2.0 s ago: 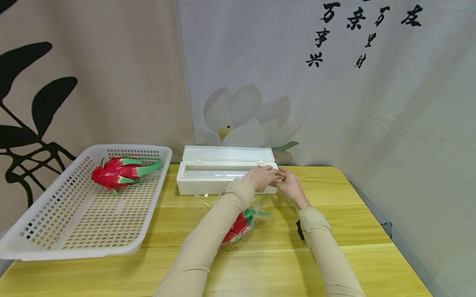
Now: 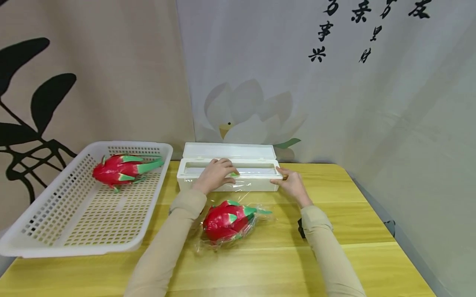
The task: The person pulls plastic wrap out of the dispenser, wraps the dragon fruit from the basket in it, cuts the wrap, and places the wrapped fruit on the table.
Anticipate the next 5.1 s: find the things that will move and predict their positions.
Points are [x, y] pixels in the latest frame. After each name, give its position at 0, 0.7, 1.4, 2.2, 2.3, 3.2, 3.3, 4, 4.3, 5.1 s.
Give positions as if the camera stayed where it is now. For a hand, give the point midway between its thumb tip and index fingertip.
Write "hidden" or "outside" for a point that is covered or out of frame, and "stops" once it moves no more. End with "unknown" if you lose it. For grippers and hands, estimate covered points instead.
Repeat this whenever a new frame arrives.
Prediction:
red dragon fruit: [228, 221] [228, 221] [228, 221] [228, 221] [228, 221] [228, 221] [228, 221] [229, 227] [232, 227] [231, 239]
green slide cutter: [233, 174] [199, 174] hidden hidden hidden [183, 174] stops
clear plastic wrap sheet: [234, 209] [234, 209] [234, 209] [234, 219] [235, 221] [235, 239] [235, 239] [232, 236] [234, 238] [231, 254]
left hand: [233, 179] [201, 177] [190, 176] [193, 179] [194, 180] [199, 207] [201, 213] [216, 234] [215, 229] [210, 210]
right hand: [269, 173] [268, 172] [268, 172] [266, 179] [266, 180] [265, 209] [264, 214] [253, 217] [253, 215] [253, 211]

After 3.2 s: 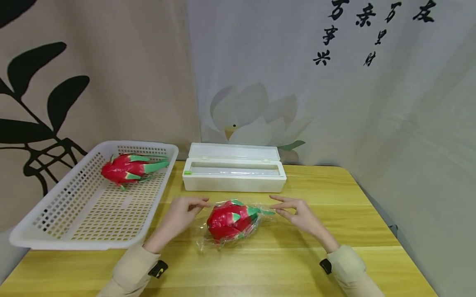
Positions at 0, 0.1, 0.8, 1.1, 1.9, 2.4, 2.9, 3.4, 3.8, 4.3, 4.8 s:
red dragon fruit: [231, 221] [231, 221] [233, 221] [235, 221] [234, 231] [235, 231] [236, 228] [235, 227] [236, 224] [239, 220] [239, 220]
clear plastic wrap sheet: [236, 219] [235, 221] [235, 221] [236, 222] [235, 229] [236, 231] [237, 229] [236, 228] [237, 225] [239, 221] [239, 221]
left hand: [203, 205] [205, 212] [219, 233] [218, 228] [214, 209] [226, 224] [219, 223] [216, 218] [216, 211] [216, 205] [218, 209]
right hand: [268, 209] [267, 215] [256, 217] [257, 215] [256, 211] [257, 213] [257, 212] [258, 211] [261, 208] [260, 208] [256, 216]

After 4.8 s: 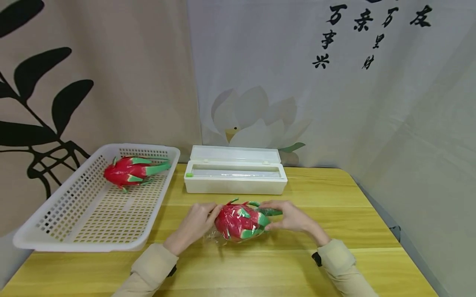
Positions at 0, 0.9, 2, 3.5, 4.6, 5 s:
left hand: [219, 211] [219, 211] [218, 207] [215, 216] stops

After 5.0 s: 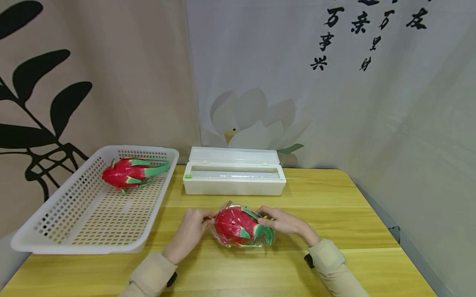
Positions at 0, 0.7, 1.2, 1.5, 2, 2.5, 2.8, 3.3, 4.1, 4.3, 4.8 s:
red dragon fruit: [239, 225] [240, 224] [241, 224] [241, 220] [241, 225] [242, 225] [240, 224] [237, 224] [246, 218] [251, 216] [271, 209]
clear plastic wrap sheet: [240, 225] [242, 225] [242, 224] [242, 221] [242, 226] [243, 226] [240, 226] [237, 226] [246, 219] [251, 217] [271, 210]
left hand: [212, 219] [226, 214] [228, 216] [226, 210] [227, 219] [226, 220] [221, 218] [184, 201] [159, 204] stops
right hand: [251, 218] [247, 217] [248, 226] [247, 219] [250, 216] [240, 213] [229, 219] [228, 222] [239, 214] [245, 212] [266, 204]

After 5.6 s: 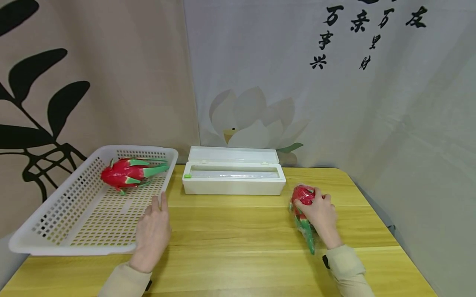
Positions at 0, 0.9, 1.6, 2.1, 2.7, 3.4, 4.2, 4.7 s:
red dragon fruit: [304, 205] [325, 206] [326, 206] [330, 205] stops
clear plastic wrap sheet: [304, 206] [323, 208] [324, 208] [331, 206] stops
left hand: [159, 206] [160, 205] [160, 204] [183, 187] [196, 172] [197, 170] [195, 169] [196, 165]
right hand: [302, 195] [324, 195] [322, 192] [308, 183] [269, 172] [266, 171] [265, 172] [268, 167]

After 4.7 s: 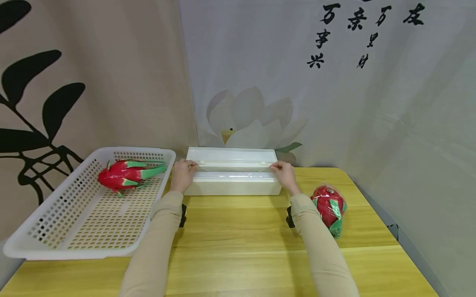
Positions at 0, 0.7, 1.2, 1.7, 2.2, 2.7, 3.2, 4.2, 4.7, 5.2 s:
clear plastic wrap sheet: [234, 171] [233, 167] [234, 164] [235, 161] [234, 158] [234, 155] [235, 152] [236, 147] [236, 144] [237, 141]
left hand: [194, 166] [192, 157] [192, 152] [192, 146] [191, 142] [191, 137] [191, 132] [189, 123] [188, 118] [188, 112]
right hand: [266, 167] [269, 158] [272, 152] [273, 149] [274, 146] [276, 141] [279, 137] [283, 128] [285, 123] [287, 118]

